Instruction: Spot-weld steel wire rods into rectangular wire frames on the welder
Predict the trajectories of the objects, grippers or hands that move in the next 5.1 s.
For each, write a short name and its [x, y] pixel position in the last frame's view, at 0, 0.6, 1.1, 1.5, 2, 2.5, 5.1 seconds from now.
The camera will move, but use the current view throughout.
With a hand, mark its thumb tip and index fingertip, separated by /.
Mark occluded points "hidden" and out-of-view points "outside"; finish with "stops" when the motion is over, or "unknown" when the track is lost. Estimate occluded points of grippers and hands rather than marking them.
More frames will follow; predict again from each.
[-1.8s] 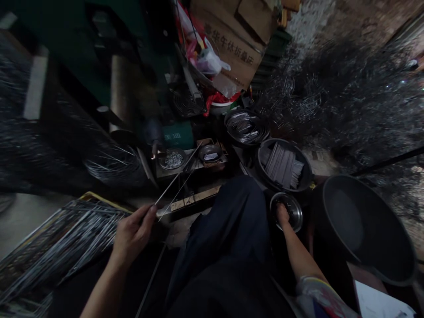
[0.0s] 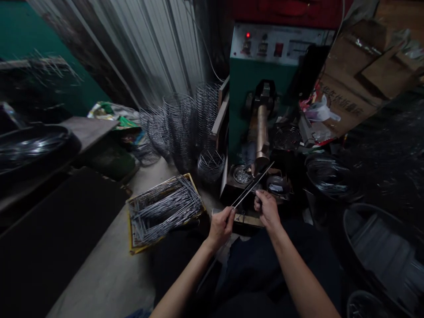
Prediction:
rectangular wire frame: [252, 187] [249, 187] [245, 187] [248, 187] [254, 179] [252, 180] hidden
short metal pin: [256, 193] [253, 189] [254, 184] [256, 183] [259, 178] hidden hidden
left hand: [234, 212]/[238, 212] [234, 208]/[237, 209] [235, 202]/[238, 204] [235, 202]/[238, 205] [238, 190]/[238, 197] [238, 189]/[240, 194] unknown
right hand: [256, 192]/[257, 194] [255, 187]/[257, 189] [255, 183]/[257, 185] [256, 182]/[258, 187] [261, 178]/[260, 183] [259, 197]/[259, 203] [222, 268]/[222, 267]

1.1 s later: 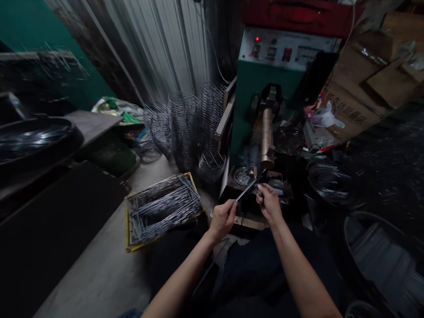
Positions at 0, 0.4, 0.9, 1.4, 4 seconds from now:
rectangular wire frame: [248, 189] [250, 189] [257, 181] [255, 183] hidden
left hand: [237, 204]/[240, 206] [237, 204]/[239, 207] [240, 192]/[240, 199] [241, 191]/[242, 196] unknown
right hand: [258, 186]/[260, 188] [259, 185]/[261, 190] [264, 181]/[262, 186] [261, 200]/[260, 206] [220, 271]/[219, 270]

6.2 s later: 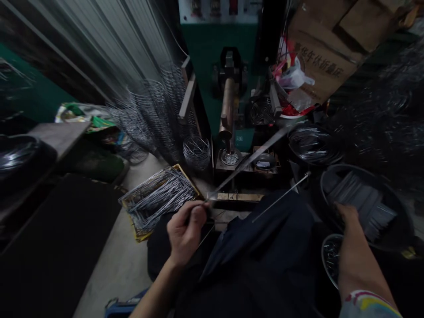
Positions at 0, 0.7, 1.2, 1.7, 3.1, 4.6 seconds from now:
rectangular wire frame: [255, 181] [227, 221] [236, 233] [231, 218] [237, 211] [239, 203]
thin steel crossbar: hidden [344, 189] [304, 188] [274, 201] [235, 211] [239, 202]
left hand: [202, 209]/[207, 207] [172, 254]/[179, 245] [188, 278]/[187, 251] [187, 268]/[181, 241] [196, 263]/[189, 233] [200, 253]/[191, 227]
right hand: [336, 202]/[337, 208] [342, 190]/[343, 189] [310, 213]/[310, 196] [288, 253]/[279, 223] [249, 263]/[235, 240] [254, 253]/[240, 229]

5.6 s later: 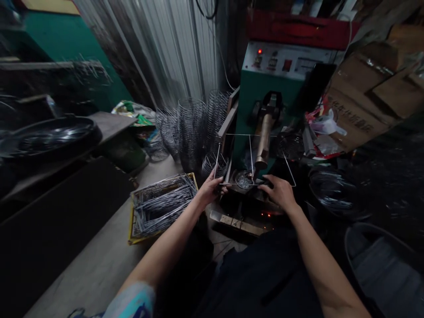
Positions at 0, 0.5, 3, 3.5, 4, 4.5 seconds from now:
rectangular wire frame: [253, 161] [253, 159] [256, 215] [260, 206] [252, 197] [251, 191]
short metal pin: hidden hidden hidden [281, 218] [252, 201] [252, 195]
left hand: [223, 179]/[218, 167] [224, 175]/[218, 164] [241, 227]/[240, 233] [240, 217]/[239, 225] [231, 217]/[233, 223] [230, 211]/[232, 218]

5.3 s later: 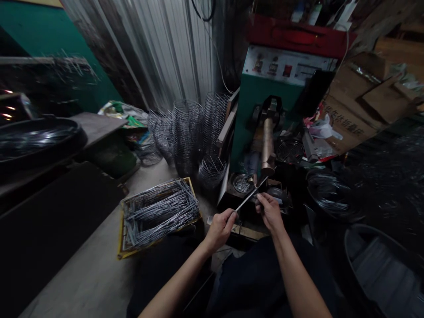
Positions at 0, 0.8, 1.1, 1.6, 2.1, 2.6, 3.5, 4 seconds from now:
rectangular wire frame: [250, 195] [248, 194] [245, 197] [246, 195] [257, 189] [257, 190] [100, 216] hidden
left hand: [236, 214]/[238, 221] [236, 212]/[239, 219] [236, 212]/[239, 219] [235, 210]/[237, 217] [239, 198]/[239, 205] [238, 195]/[238, 202] [99, 225]/[113, 224] unknown
right hand: [258, 194]/[258, 199] [257, 194]/[258, 198] [256, 194]/[258, 198] [257, 192]/[256, 195] [263, 189]/[263, 194] [260, 212]/[260, 218] [236, 289]/[236, 289] [243, 290]/[240, 287]

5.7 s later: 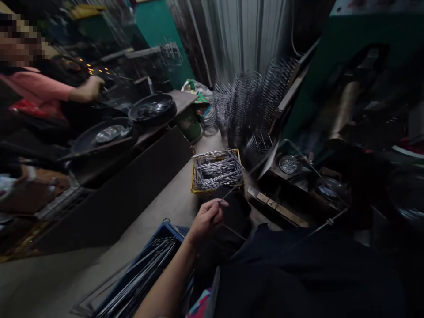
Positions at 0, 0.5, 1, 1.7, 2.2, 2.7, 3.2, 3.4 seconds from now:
rectangular wire frame: [282, 196] [281, 234] [279, 231] [301, 237] [306, 235] [302, 232] stops
thin steel crossbar: hidden hidden hidden [309, 223] [325, 243] [309, 232] [308, 232] [293, 227]
left hand: [219, 202]/[227, 204] [243, 237]/[251, 227] [236, 241]/[234, 221] [246, 245]/[242, 225] [252, 244]/[247, 222] [249, 242]/[244, 218] stops

